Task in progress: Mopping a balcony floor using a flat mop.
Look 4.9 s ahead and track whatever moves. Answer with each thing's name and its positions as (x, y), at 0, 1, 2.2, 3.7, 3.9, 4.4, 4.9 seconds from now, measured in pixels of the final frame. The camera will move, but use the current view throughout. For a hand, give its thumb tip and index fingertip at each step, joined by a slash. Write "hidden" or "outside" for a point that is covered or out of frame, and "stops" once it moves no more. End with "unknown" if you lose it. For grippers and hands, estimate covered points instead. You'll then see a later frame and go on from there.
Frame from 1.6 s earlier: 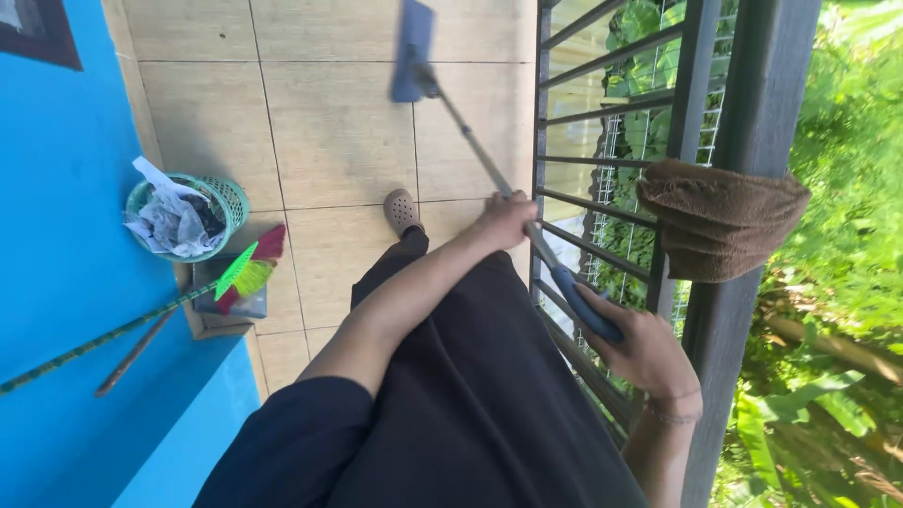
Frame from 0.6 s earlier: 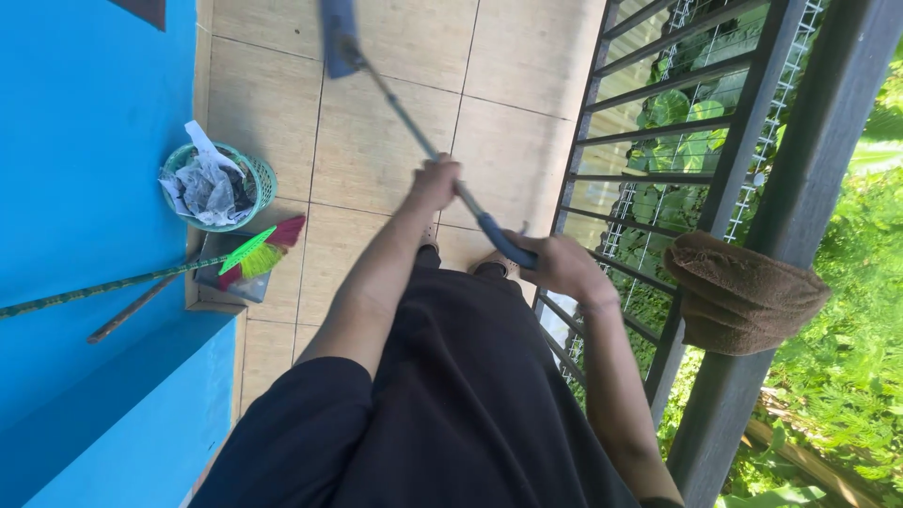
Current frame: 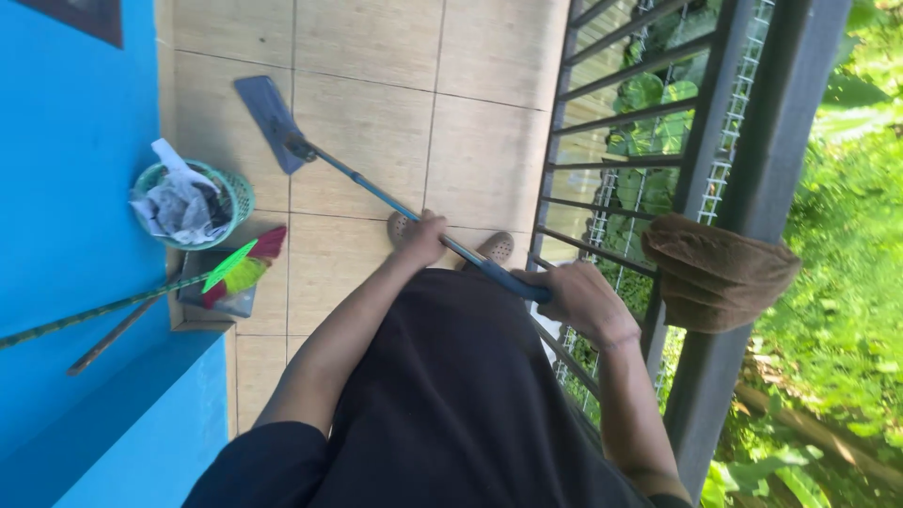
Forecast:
flat mop with blue head and grip: (360, 181) (437, 193) (551, 347) (532, 171) (528, 105) (555, 75) (555, 44)
left hand: (444, 240)/(441, 235) (481, 277)/(483, 275) (539, 440)/(542, 439) (517, 277)/(529, 259) (532, 229)/(536, 219) (578, 211)/(593, 210) (573, 178)/(587, 168)
right hand: (539, 308)/(523, 285) (544, 399)/(541, 360) outside (544, 362)/(549, 339) (542, 282)/(544, 272) (603, 261)/(614, 253) (591, 236)/(601, 215)

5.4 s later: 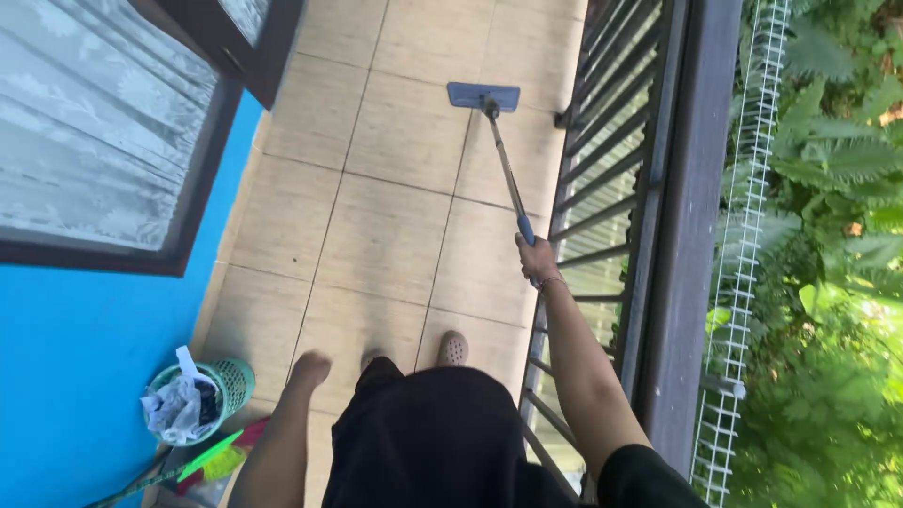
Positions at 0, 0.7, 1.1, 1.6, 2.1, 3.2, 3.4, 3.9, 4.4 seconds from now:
flat mop with blue head and grip: (501, 150) (376, 229) (312, 133) (313, 121) (284, 231) (335, 202) (297, 204) (419, 287) (395, 259)
left hand: (333, 352)/(328, 353) (382, 283)/(396, 265) (382, 202)/(384, 194) (366, 197)/(370, 191) (393, 275)/(384, 276) (415, 279)/(420, 272) (370, 274)/(373, 270) (491, 395)/(490, 390) (426, 354)/(430, 353)
right hand: (517, 235)/(518, 249) (490, 369)/(482, 366) (365, 200)/(364, 205) (361, 219)/(373, 210) (425, 271)/(409, 252) (452, 306)/(432, 278) (409, 301)/(395, 280) (531, 475)/(524, 427) (444, 428)/(443, 389)

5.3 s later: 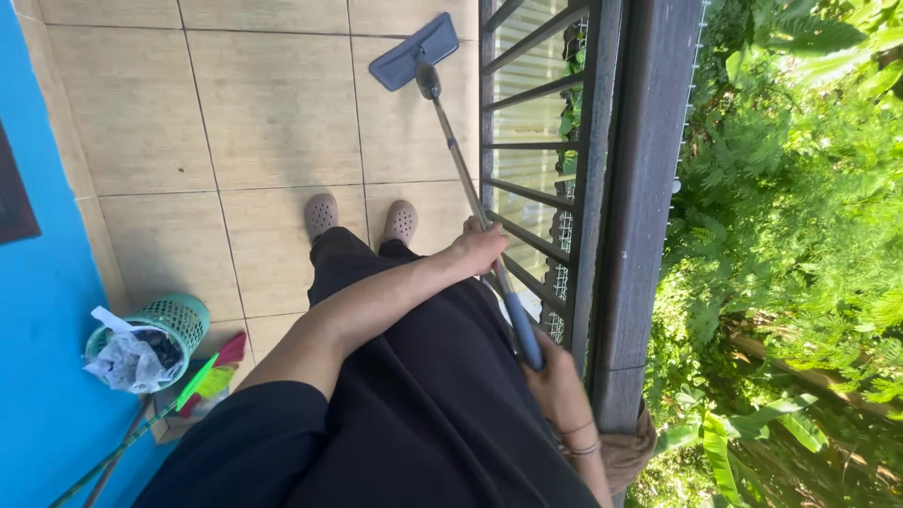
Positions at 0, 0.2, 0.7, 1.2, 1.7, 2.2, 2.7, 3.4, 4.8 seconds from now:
flat mop with blue head and grip: (453, 147) (454, 101) outside (489, 100) (475, 65) outside outside outside (389, 123)
left hand: (493, 267)/(496, 256) (480, 217)/(497, 197) (458, 146)/(497, 99) (506, 227)/(527, 213) (484, 186)/(513, 174) (475, 110)/(495, 89) (386, 117)/(398, 74) (283, 101)/(277, 44) (489, 212)/(486, 209)
right hand: (520, 360)/(523, 323) (502, 310)/(511, 280) (482, 157)/(487, 143) (518, 278)/(527, 258) (498, 238)/(507, 232) (492, 159)/(493, 136) (428, 156)/(429, 134) (303, 73)/(276, 48) (586, 291)/(562, 245)

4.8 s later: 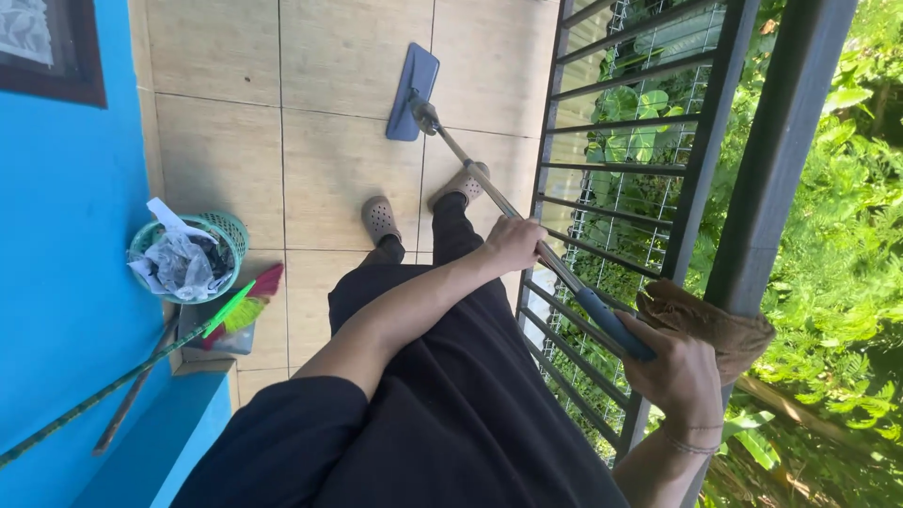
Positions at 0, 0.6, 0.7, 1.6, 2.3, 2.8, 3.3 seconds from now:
flat mop with blue head and grip: (471, 168) (277, 199) (291, 206) (542, 344) (491, 265) (459, 281) (414, 304)
brown cloth: (710, 327) (710, 327) (710, 327) (710, 327) (727, 287) (800, 392) (544, 372)
left hand: (537, 253)/(536, 251) (369, 230)/(364, 234) (373, 236)/(370, 239) (562, 418)/(563, 419) (424, 247)/(426, 258) unknown
right hand: (634, 352)/(620, 312) (455, 304)/(442, 285) (464, 320)/(461, 304) outside (727, 297)/(732, 309) (831, 443)/(813, 407) (569, 395)/(530, 372)

